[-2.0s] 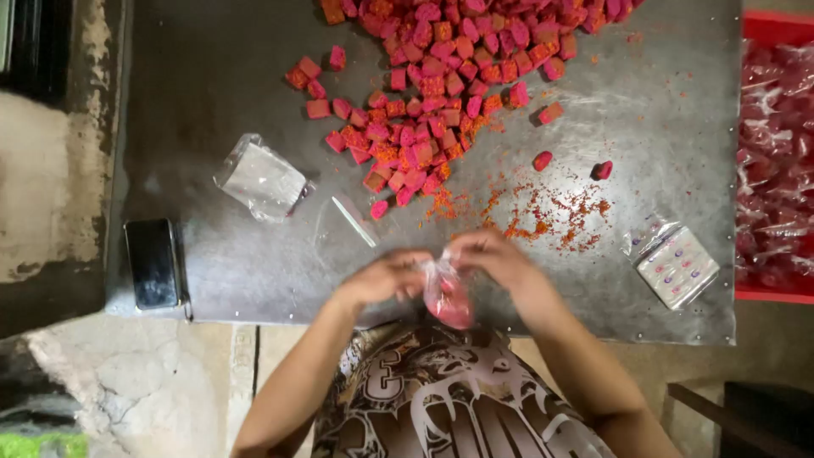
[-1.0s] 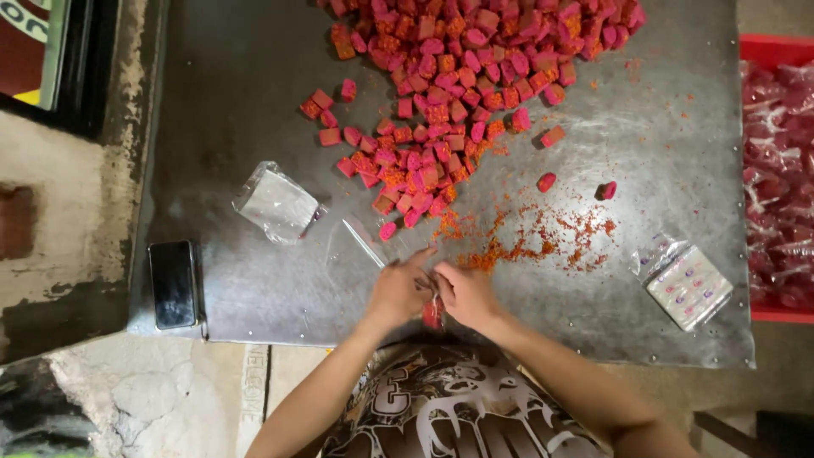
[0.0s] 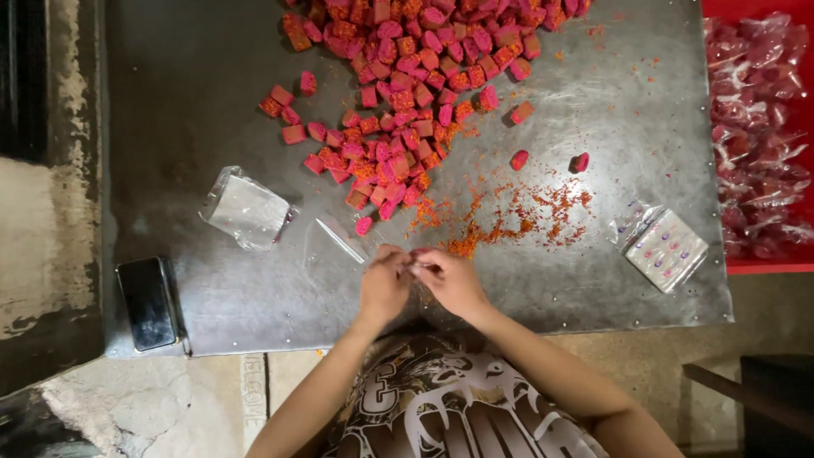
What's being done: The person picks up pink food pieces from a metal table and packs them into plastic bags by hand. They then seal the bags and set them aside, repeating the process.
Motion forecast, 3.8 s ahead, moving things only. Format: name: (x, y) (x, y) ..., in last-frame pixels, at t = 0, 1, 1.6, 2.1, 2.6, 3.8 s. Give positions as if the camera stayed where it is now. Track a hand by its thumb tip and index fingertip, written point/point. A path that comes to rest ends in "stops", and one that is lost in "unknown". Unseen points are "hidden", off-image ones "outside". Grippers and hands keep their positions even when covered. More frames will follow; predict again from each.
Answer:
clear bag of pink food pieces: (415, 267) (733, 170) hidden hidden hidden hidden
small clear plastic bag: (332, 249) (330, 234) (386, 262) (424, 281) (434, 273) (448, 289)
left hand: (410, 271)/(409, 261) (358, 255)/(333, 240) (410, 286)/(402, 282) (412, 267)/(408, 267) (414, 257)/(412, 271) (416, 284)/(395, 278)
right hand: (418, 270)/(419, 263) (693, 183)/(687, 173) (399, 239)/(398, 246) (422, 245)/(438, 247) (432, 242)/(435, 247) (440, 262)/(418, 226)

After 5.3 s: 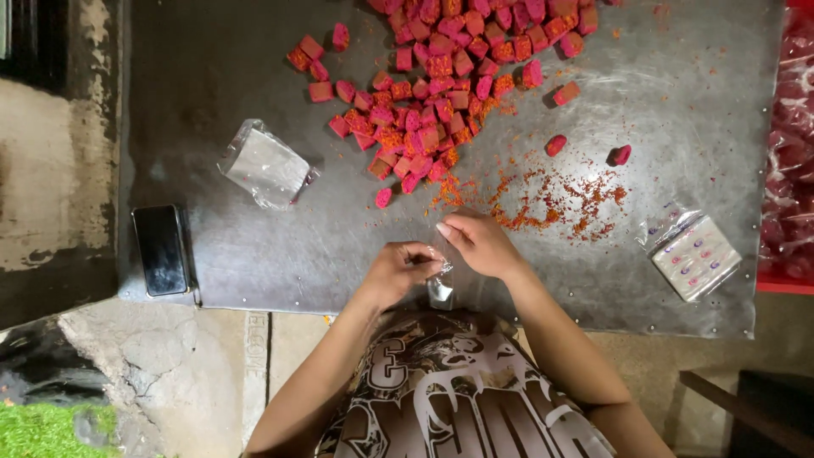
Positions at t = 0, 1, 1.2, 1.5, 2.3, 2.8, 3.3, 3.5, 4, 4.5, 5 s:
small clear plastic bag: (441, 277) (426, 226) (414, 241) (418, 264) (371, 257) (391, 246) (441, 238) (442, 240) (437, 237) (437, 257) (426, 194)
handful of pink food pieces: hidden hidden hidden hidden (389, 188) (459, 205) (460, 252) (458, 252) (439, 243) (442, 268) (419, 191)
left hand: (439, 260)/(438, 261) (412, 269)/(428, 260) (390, 263)/(402, 231) (404, 297)/(401, 282) (340, 258)/(350, 229) (367, 254)/(379, 219) (428, 258)/(448, 209) (429, 260)/(448, 207) (398, 229)/(408, 217) (419, 266)/(420, 245) (433, 240)/(431, 223)
right hand: (439, 228)/(447, 229) (449, 238)/(449, 215) (439, 276)/(427, 252) (402, 310)/(401, 297) (368, 203)/(383, 180) (465, 182)/(446, 184) (471, 222)/(446, 238) (470, 230)/(448, 229) (449, 244)/(454, 241) (455, 266)/(477, 262) (461, 212)/(452, 201)

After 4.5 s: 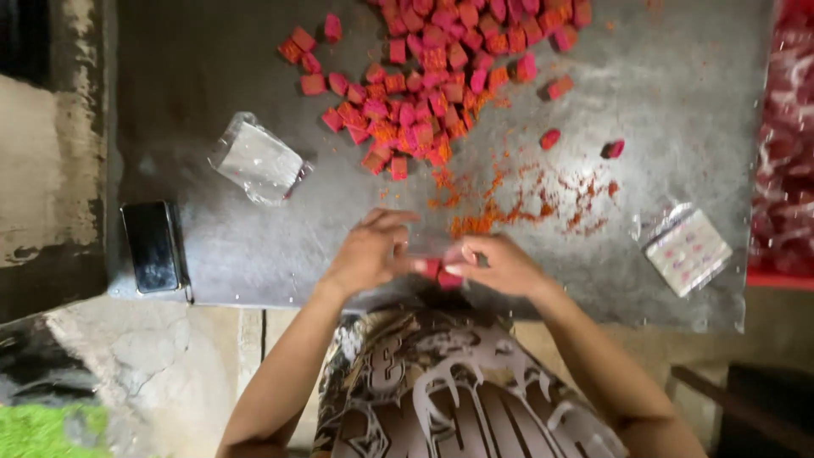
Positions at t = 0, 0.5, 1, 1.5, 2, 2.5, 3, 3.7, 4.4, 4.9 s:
small clear plastic bag: (435, 261) (424, 198) (435, 202) (425, 284) (428, 251) (438, 272) (456, 287) hidden hidden hidden
pack of clear plastic bags: (259, 160) (259, 160) (259, 160) (259, 160) (259, 160) (259, 160) (259, 160) (259, 160) (260, 154) (349, 180)
handful of pink food pieces: (440, 272) (418, 195) (434, 196) (422, 282) (432, 277) (441, 272) (453, 287) hidden hidden hidden
left hand: (417, 270)/(418, 248) (431, 244)/(429, 227) (416, 238)/(419, 249) (417, 257)/(416, 254) (419, 243)/(426, 217) (445, 253)/(444, 243) (433, 237)/(422, 218) (395, 267)/(402, 222) (277, 188)/(249, 168) (351, 213)/(353, 209)
right hand: (453, 270)/(475, 267) (459, 216)/(450, 205) (466, 232)/(455, 234) (440, 270)/(439, 268) (427, 228)/(425, 229) (446, 230)/(441, 227) (445, 270)/(441, 263) (699, 228)/(736, 237) (664, 203)/(661, 208) (375, 206)/(388, 188)

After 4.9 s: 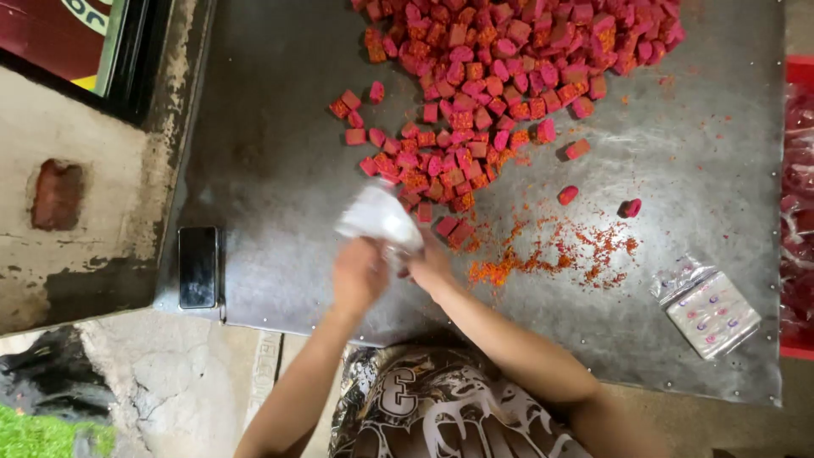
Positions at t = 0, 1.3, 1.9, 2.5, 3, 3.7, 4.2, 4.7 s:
pack of clear plastic bags: (380, 223) (433, 249) (436, 266) (429, 236) (327, 215) stops
bunch of loose clear plastic bags: hidden hidden hidden (471, 284) (420, 321) (438, 244) (440, 246) (432, 335)
left hand: (380, 253)/(382, 249) (423, 281)/(421, 279) (442, 294)/(432, 293) (447, 317)/(458, 311) (365, 308)/(368, 315) (416, 244)/(414, 239) (413, 237)/(415, 252) (409, 248)/(422, 278)
right hand: (402, 248)/(415, 232) (441, 277)/(442, 263) (445, 283)/(442, 277) (454, 248)/(435, 244) (402, 246)/(395, 219) (451, 258)/(447, 248) (428, 275)/(424, 262) (425, 270)/(430, 280)

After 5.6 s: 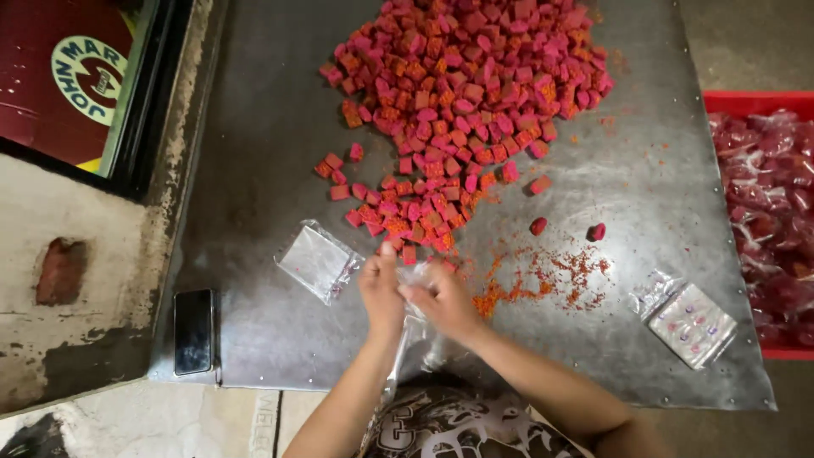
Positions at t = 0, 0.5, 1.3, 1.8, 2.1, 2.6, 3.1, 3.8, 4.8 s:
small clear plastic bag: hidden (448, 304) (447, 330) (429, 285) (409, 301) (389, 305) (370, 308) (381, 312) (409, 331)
bunch of loose clear plastic bags: (417, 328) (403, 349) (383, 400) (381, 388) (390, 373) (371, 424) (345, 408) (351, 410) (363, 417)
handful of pink food pieces: hidden hidden hidden hidden hidden hidden hidden (436, 237) (442, 262)
left hand: (385, 256)/(392, 278) (359, 263)/(354, 291) (433, 326)/(432, 327) (429, 323)/(403, 330) (383, 301)/(379, 309) (405, 343)/(423, 316) (350, 324)/(354, 287) (361, 326)/(368, 289) (386, 340)/(400, 307)
right hand: (411, 292)/(418, 291) (458, 258)/(455, 274) (447, 293)/(443, 288) (428, 309)/(423, 309) (430, 316)/(432, 299) (419, 356)/(408, 344) (431, 236)/(439, 220) (434, 249)/(436, 231) (435, 256)/(436, 247)

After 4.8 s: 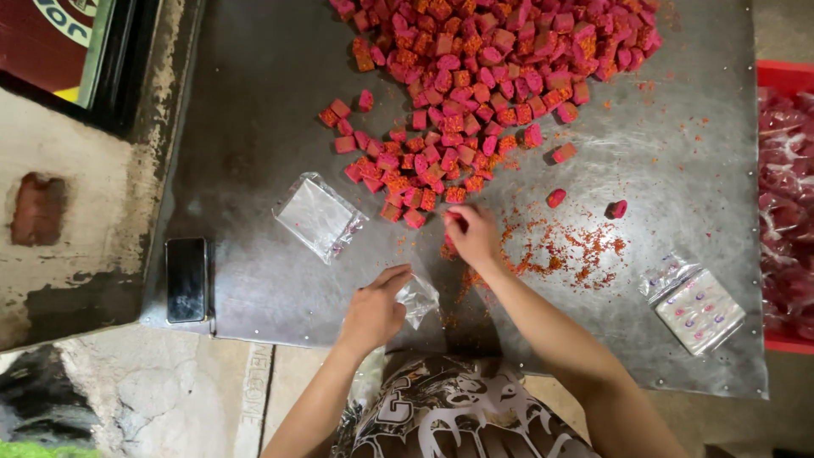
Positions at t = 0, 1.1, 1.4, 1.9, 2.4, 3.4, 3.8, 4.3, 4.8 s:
small clear plastic bag: (417, 298) (441, 289) (444, 284) (434, 277) (448, 286) (449, 259) (443, 311) (447, 311) (482, 325)
bunch of loose clear plastic bags: (366, 379) (405, 357) (398, 360) (385, 358) (386, 360) (386, 363) (405, 368) (389, 352) (427, 374)
handful of pink food pieces: (454, 226) (466, 275) (461, 287) (433, 279) (454, 293) (449, 254) (442, 315) (451, 317) (487, 335)
left hand: (393, 305)/(409, 272) (432, 291)/(433, 254) (434, 299)/(446, 246) (427, 294)/(433, 250) (424, 304)/(419, 275) (435, 285)/(440, 290) (441, 283)/(441, 289) (442, 294)/(448, 255) (484, 324)/(486, 308)
right hand: (447, 219)/(449, 209) (485, 255)/(457, 253) (470, 271)/(450, 273) (446, 310)/(446, 297) (462, 299)/(477, 297) (476, 280)/(465, 278) (473, 298)/(469, 297) (447, 278)/(446, 276) (482, 301)/(486, 304)

